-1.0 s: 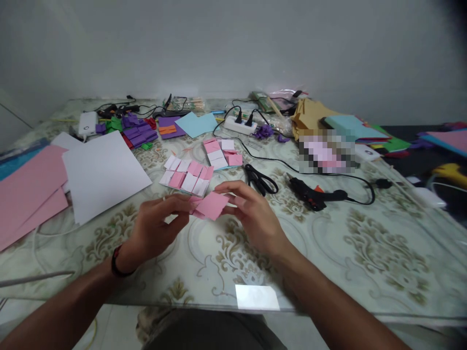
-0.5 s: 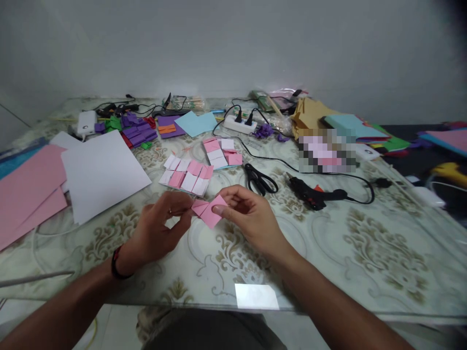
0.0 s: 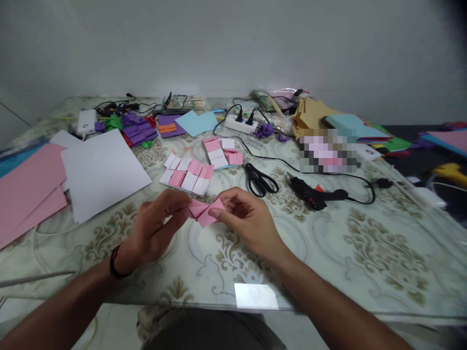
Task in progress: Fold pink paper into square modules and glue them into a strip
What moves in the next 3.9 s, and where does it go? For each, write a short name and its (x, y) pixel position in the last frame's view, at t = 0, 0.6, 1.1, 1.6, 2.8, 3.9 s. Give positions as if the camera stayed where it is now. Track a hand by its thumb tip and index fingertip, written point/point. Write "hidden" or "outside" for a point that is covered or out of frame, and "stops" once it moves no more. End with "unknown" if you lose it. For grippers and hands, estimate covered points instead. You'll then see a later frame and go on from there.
folded pink paper module: (207, 212) (208, 208) (213, 216) (215, 221) (215, 226) (207, 215)
left hand: (184, 210)/(188, 207) (197, 213)/(200, 204) (202, 221)/(212, 212) (201, 220)/(209, 220) (201, 225)/(212, 229) (200, 212)/(201, 221)
right hand: (207, 211)/(217, 206) (214, 209)/(218, 205) (214, 216)/(209, 218) (211, 221)/(211, 219) (210, 227)/(211, 223) (212, 208)/(216, 215)

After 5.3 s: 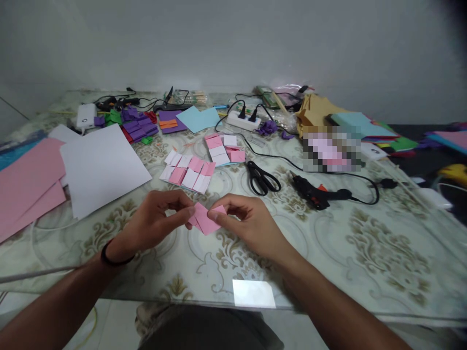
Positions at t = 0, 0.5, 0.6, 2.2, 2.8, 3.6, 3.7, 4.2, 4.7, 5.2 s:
folded pink paper module: (206, 219) (199, 230) (199, 231) (200, 212) (200, 206) (205, 199) (206, 200) (206, 211) (207, 205) (210, 219)
left hand: (196, 208)/(194, 218) (200, 225)/(192, 236) (197, 225)/(189, 236) unknown
right hand: (209, 211)/(211, 217) (205, 227)/(209, 231) (205, 228)/(209, 232) (210, 221)/(215, 225) (208, 212)/(212, 203) (212, 203)/(212, 202) (211, 204)/(212, 202) (212, 211)/(210, 215) (215, 205)/(211, 209) (212, 215)/(210, 222)

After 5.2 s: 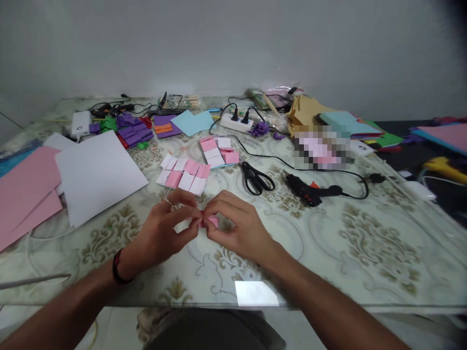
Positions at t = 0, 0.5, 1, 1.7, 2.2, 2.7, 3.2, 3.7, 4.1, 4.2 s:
folded pink paper module: (206, 221) (199, 210) (204, 219) (204, 207) (201, 209) (201, 210) (201, 207) (203, 215) stops
left hand: (197, 216)/(202, 220) (187, 208)/(193, 210) (192, 213)/(197, 217) (183, 207)/(189, 199) (190, 209)/(196, 201) (191, 210)/(200, 206) (189, 209)/(198, 204) (187, 218)/(199, 209) (195, 220)/(197, 217) (194, 219)/(193, 218)
right hand: (208, 217)/(206, 224) (220, 208)/(219, 211) (208, 217)/(207, 222) (214, 207)/(215, 210) (208, 210)/(209, 197) (209, 216)/(203, 213) (208, 208)/(205, 196) (206, 218)/(206, 214) stops

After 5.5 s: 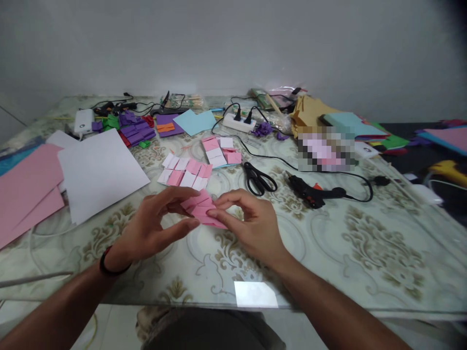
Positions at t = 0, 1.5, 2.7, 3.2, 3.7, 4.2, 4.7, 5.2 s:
folded pink paper module: (204, 209) (206, 226) (201, 235) (203, 238) (207, 232) (201, 224) (196, 223) (207, 209)
left hand: (195, 219)/(199, 199) (197, 224)/(201, 224) (200, 228)/(198, 231) (201, 228)/(200, 231) (204, 236)/(207, 219) (195, 221)/(198, 202) (200, 216)/(198, 196) (186, 212)/(196, 198)
right hand: (209, 210)/(214, 207) (207, 216)/(207, 221) (203, 230)/(198, 237) (201, 231)/(202, 236) (208, 223)/(212, 224) (210, 217)/(216, 226) (203, 219)/(210, 227) (214, 202)/(218, 213)

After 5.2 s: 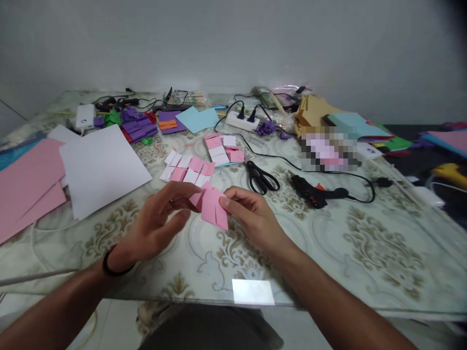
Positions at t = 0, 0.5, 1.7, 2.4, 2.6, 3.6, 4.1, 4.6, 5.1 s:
folded pink paper module: (212, 207) (204, 202) (211, 210) (201, 200) (205, 200) (204, 207) (206, 217) (200, 209) (207, 217)
left hand: (191, 209)/(200, 195) (197, 208)/(198, 202) (201, 217)/(196, 226) (198, 208)/(193, 219) (204, 209)/(198, 213) (198, 207)/(203, 211) (201, 216)/(204, 222) (194, 210)/(194, 217) (201, 217)/(208, 219)
right hand: (219, 199)/(222, 211) (208, 220)/(210, 205) (203, 219)/(203, 219) (209, 212)/(201, 189) (215, 203)/(205, 195) (214, 208)/(210, 203) (209, 216)/(211, 219) (221, 204)/(220, 204) (211, 216)/(211, 218)

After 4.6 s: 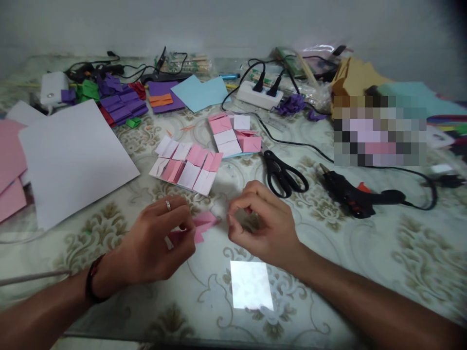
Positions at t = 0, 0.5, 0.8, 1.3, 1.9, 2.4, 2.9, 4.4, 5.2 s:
folded pink paper module: (198, 226) (208, 238) (206, 235) (221, 218) (209, 233) (206, 233) (206, 233) (226, 217) (231, 226)
left hand: (190, 226)/(189, 240) (201, 234)/(210, 242) (201, 232)/(210, 239) (185, 211)/(190, 216) (205, 229)/(206, 236) (197, 227)/(204, 236) (199, 226)/(204, 235) (214, 225)/(221, 199) (212, 238)/(234, 224)
right hand: (229, 216)/(228, 219) (214, 234)/(215, 240) (212, 232)/(212, 238) (225, 215)/(225, 222) (215, 229)/(218, 237) (216, 228)/(217, 238) (213, 229)/(212, 229) (238, 233)/(238, 236) (230, 220)/(229, 200)

